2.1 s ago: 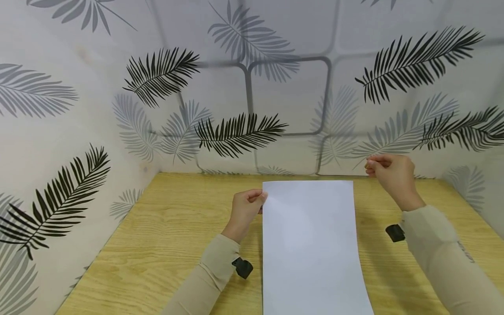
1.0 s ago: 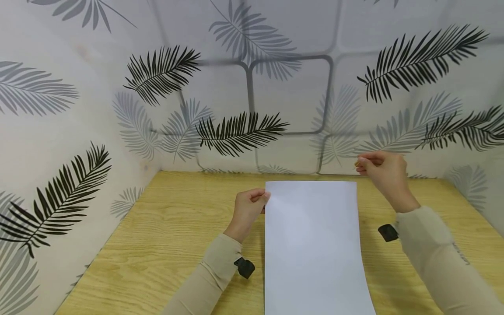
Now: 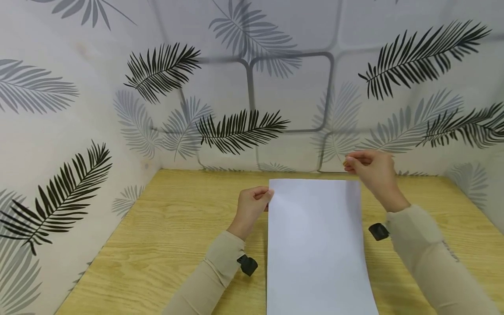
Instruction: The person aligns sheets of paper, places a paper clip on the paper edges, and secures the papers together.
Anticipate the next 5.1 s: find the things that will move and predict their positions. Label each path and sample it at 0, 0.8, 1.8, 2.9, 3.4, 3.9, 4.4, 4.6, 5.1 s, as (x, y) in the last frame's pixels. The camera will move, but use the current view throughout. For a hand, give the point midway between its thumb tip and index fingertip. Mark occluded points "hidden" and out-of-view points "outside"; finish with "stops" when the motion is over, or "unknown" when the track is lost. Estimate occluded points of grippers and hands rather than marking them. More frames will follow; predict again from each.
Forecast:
small yellow paper clip: (345, 164) (336, 164) (329, 164) (324, 163) (320, 165) (320, 166) (315, 170) (311, 171) (306, 171)
right hand: (339, 158) (331, 160) (324, 164) (322, 166) (320, 166) (317, 168) (311, 165) (309, 165) (303, 167)

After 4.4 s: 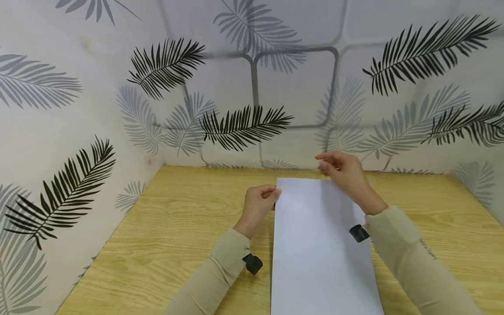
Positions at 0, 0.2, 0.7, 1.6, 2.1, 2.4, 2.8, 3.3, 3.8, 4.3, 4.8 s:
small yellow paper clip: (319, 166) (315, 167) (310, 167) (299, 170) (294, 172) (293, 172) (291, 173) (289, 174) (288, 177) stops
right hand: (315, 161) (313, 161) (307, 163) (299, 167) (294, 169) (293, 168) (292, 169) (289, 171) (288, 172) stops

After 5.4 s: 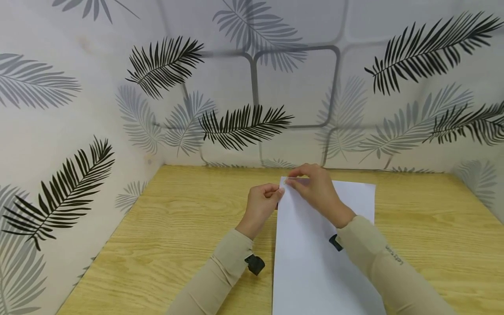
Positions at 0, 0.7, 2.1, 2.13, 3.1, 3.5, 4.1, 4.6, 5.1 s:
stack of white paper sheets: (326, 248) (325, 248) (321, 240) (321, 240) (318, 236) (319, 228) (315, 217) (311, 211) (304, 211)
small yellow paper clip: (285, 181) (284, 181) (272, 177) (271, 177) (267, 169) (270, 159) (270, 149) (269, 145) (267, 149)
left hand: (284, 188) (283, 186) (271, 182) (271, 182) (268, 178) (270, 183) (269, 194) (269, 197) (264, 196)
right hand: (286, 177) (285, 178) (358, 198) (358, 200) (348, 225) (348, 219) (343, 210) (339, 203) (331, 203)

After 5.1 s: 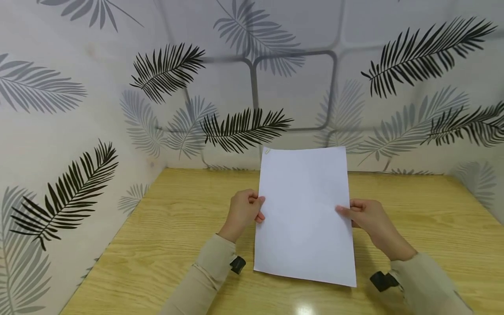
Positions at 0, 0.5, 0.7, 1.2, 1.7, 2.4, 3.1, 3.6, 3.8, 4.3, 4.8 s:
stack of white paper sheets: (304, 213) (301, 212) (301, 213) (300, 213) (299, 216) (297, 224) (297, 225) (296, 221) (296, 219) (296, 215) hidden
small yellow paper clip: (267, 151) (266, 154) (265, 156) (266, 158) (267, 164) (265, 178) (264, 183) (265, 180) (265, 179) (265, 176) hidden
left hand: (264, 198) (262, 192) (262, 192) (264, 194) (267, 201) (265, 213) (267, 216) (268, 214) (269, 212) (269, 207) unknown
right hand: (330, 204) (329, 206) (330, 206) (329, 205) (329, 209) (325, 214) (326, 219) (325, 215) (325, 212) (325, 206) unknown

